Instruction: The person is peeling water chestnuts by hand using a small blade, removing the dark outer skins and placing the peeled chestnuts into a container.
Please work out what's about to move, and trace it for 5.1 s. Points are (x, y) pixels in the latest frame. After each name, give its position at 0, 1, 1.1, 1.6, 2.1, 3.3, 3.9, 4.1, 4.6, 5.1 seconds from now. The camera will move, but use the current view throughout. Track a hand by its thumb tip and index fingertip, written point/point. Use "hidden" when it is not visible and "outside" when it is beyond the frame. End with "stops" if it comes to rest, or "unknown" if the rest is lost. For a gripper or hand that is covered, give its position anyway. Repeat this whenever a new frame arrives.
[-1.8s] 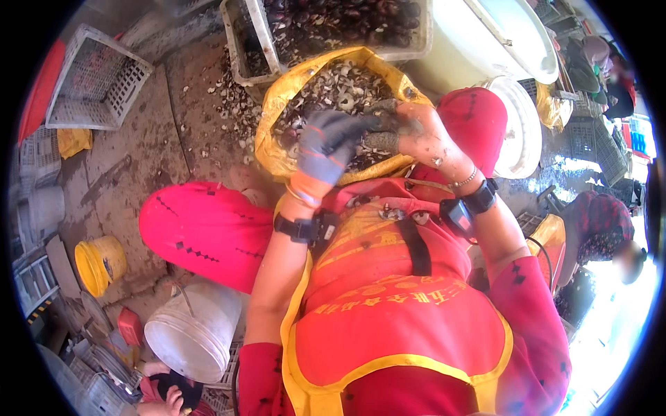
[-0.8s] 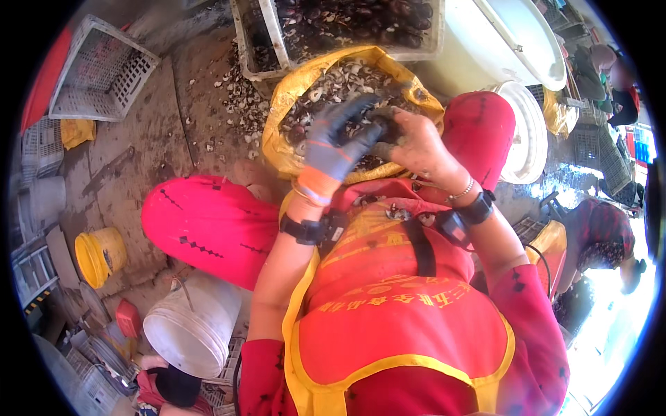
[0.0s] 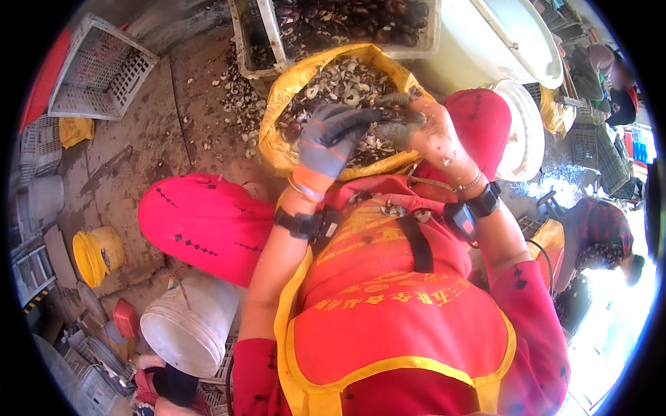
small peeling knife: (379, 114) (343, 103) (363, 112) (357, 103) (351, 96) (367, 99) (349, 100) (362, 100) stops
handful of water chestnuts: (393, 114) (377, 129) (385, 119) (381, 120) (391, 107) (390, 109) (387, 112) (382, 114) stops
left hand: (347, 117)/(353, 102) (340, 117)/(342, 109) (343, 119)/(348, 107) (340, 122)/(352, 104) (333, 115)/(341, 98) (354, 118)/(360, 104) (345, 117)/(347, 101) stops
right hand: (388, 129)/(384, 106) (372, 144)/(367, 136) (384, 130)/(377, 119) (387, 135)/(375, 105) (413, 108)/(390, 100) (406, 104)/(388, 101) (398, 115)/(387, 106) (397, 118)/(387, 108) (397, 124)/(386, 111) (396, 118)/(385, 110)

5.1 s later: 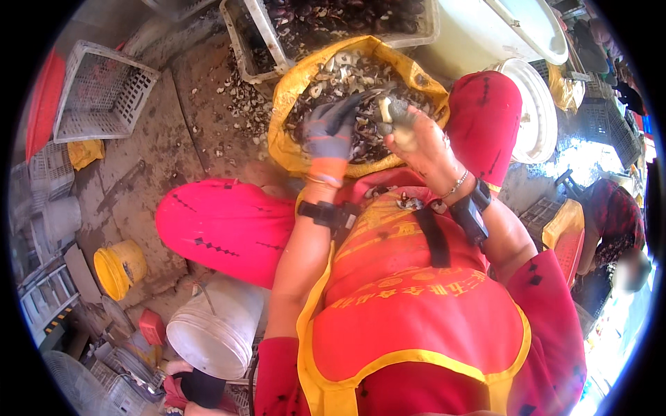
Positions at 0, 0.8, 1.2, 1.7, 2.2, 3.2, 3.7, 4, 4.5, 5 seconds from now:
small peeling knife: (366, 94) (365, 95) (378, 99) (374, 100) (372, 102) (372, 103) (369, 103) (350, 95) (350, 101) (351, 88)
handful of water chestnuts: (388, 110) (382, 110) (390, 107) (386, 113) (384, 113) (389, 110) (384, 111) (388, 102) (405, 99) hidden
left hand: (355, 115)/(359, 99) (354, 115)/(357, 99) (352, 112)/(354, 96) (355, 114)/(354, 100) (359, 116)/(366, 101) (355, 114)/(363, 101) (358, 116)/(360, 102) (345, 112)/(348, 98) (343, 115)/(345, 103) (339, 105)/(337, 92)
right hand: (404, 110)/(392, 102) (395, 113)/(385, 98) (400, 116)/(385, 98) (400, 110)/(390, 100) (404, 108)/(396, 99) (404, 116)/(385, 99) (394, 108)/(389, 93) (402, 99)/(394, 85) (424, 92)/(414, 86) (534, 85)/(528, 67)

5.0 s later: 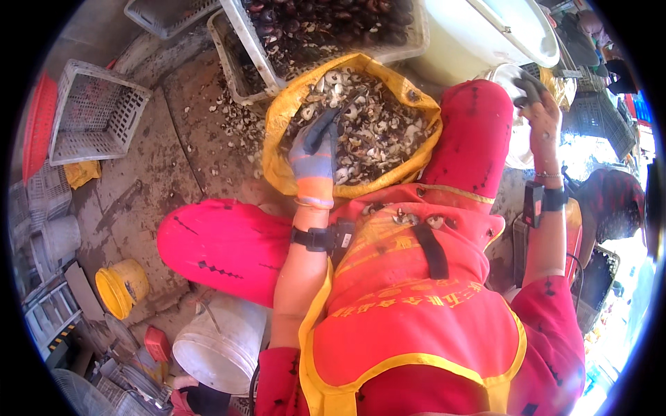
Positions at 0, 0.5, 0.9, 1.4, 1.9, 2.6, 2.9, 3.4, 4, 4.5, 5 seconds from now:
small peeling knife: (342, 108) (316, 97) (299, 89) (347, 103) (373, 122) (350, 113) (373, 125) (354, 115) (361, 117) (362, 122) (369, 129)
handful of water chestnuts: hidden hidden (312, 48) (363, 134) (391, 123) (386, 133) (390, 131) (386, 127) (401, 101) (395, 111) (399, 122)
left hand: (332, 127)/(329, 113) (314, 124)/(308, 110) (301, 117)/(301, 105) (350, 146)/(351, 121) (348, 132)/(348, 116) (344, 137)/(348, 119) (352, 140)/(366, 124) (342, 137)/(350, 120) (345, 140)/(353, 121) (351, 142)/(354, 127) (335, 148)/(353, 128)
right hand: (527, 93)/(521, 75) (322, 49)/(324, 43) (321, 49)/(314, 49) (360, 156)/(372, 129) (380, 140)/(378, 119) (388, 154)/(375, 129) (383, 147)/(377, 125) (380, 151)/(374, 118) (391, 121)/(399, 86) (391, 130)/(392, 106) (404, 142)/(392, 117)

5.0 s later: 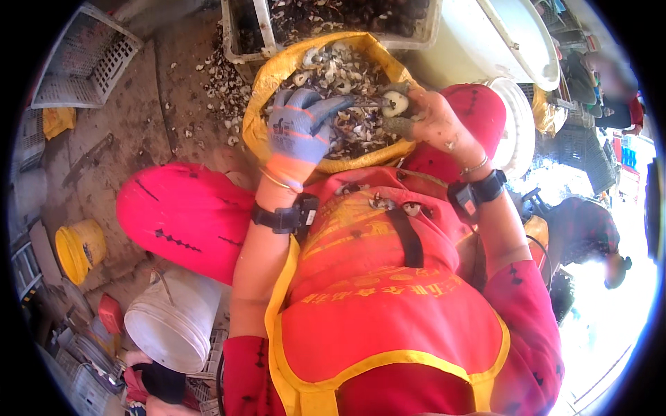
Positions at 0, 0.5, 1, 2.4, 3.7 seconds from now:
small peeling knife: (362, 103) (386, 145) (368, 105) (363, 100) (357, 99)
handful of water chestnuts: (393, 103) (417, 160) (409, 102) (392, 105) (401, 91)
left hand: (323, 116)/(347, 99) (348, 142)/(377, 137) (344, 119)/(350, 106) (341, 112)/(349, 99) (338, 113)/(343, 101)
right hand: (395, 123)/(387, 97) (439, 161)/(403, 164) (407, 124)/(400, 91) (391, 116)/(380, 104) (387, 104)/(394, 76)

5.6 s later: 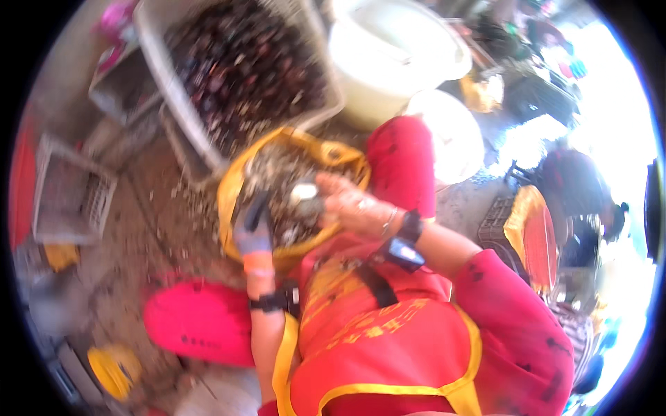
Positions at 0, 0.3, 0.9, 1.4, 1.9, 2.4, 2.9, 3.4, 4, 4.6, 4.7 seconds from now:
small peeling knife: (264, 193) (273, 186) (291, 191) (288, 184) (294, 185) (277, 185) (261, 186) (294, 188) (298, 187) (291, 187) (295, 183)
handful of water chestnuts: (305, 193) (308, 194) (306, 190) (306, 188) (318, 186) (316, 188) (317, 188) (314, 193) (317, 195) (312, 187) (318, 183)
left hand: (265, 208)/(263, 195) (273, 206)/(269, 194) (283, 201)/(284, 189) (279, 198)/(279, 186) (284, 205)/(286, 191) (276, 202)/(279, 186) (273, 205)/(273, 188) (278, 205)/(280, 189) (291, 204)/(290, 189) stops
right hand: (325, 201)/(305, 189) (314, 189)/(302, 187) (312, 178)/(303, 177) (308, 179)/(296, 176) (335, 186)/(317, 173) (333, 194)/(315, 178) (330, 195)/(319, 174) (325, 200)/(315, 181) (332, 179)/(314, 178) (326, 192)/(312, 174) (331, 190)/(315, 166)

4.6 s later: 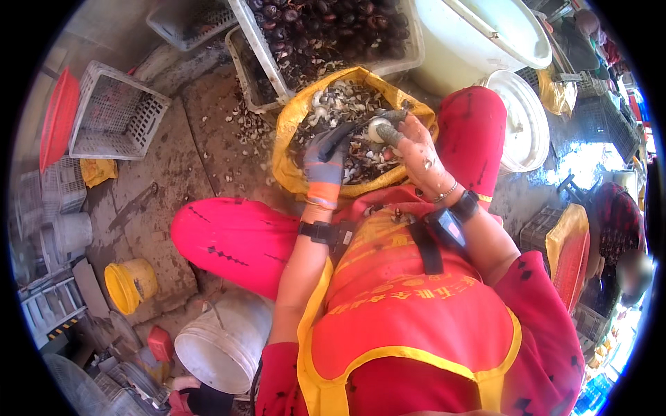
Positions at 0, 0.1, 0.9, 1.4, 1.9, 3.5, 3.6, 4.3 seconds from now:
small peeling knife: (358, 125) (364, 122) (372, 123) (349, 122) (344, 123) (340, 121) (336, 117) (333, 107)
handful of water chestnuts: (380, 130) (386, 127) (388, 126) (377, 133) (376, 133) (392, 149) (394, 145) hidden
left hand: (350, 140)/(354, 126) (352, 138)/(358, 124) (352, 142)/(360, 126) (349, 138)/(351, 124) (343, 139)/(346, 124) (332, 138)/(332, 123) (329, 138)/(329, 124) (326, 127)/(324, 115)
right hand: (393, 139)/(382, 117) (398, 138)/(387, 111) (397, 124)/(384, 118) (393, 130)/(378, 121) (391, 139)/(376, 124) (399, 126)/(383, 120) (400, 121)/(385, 117) (359, 53)/(367, 50)

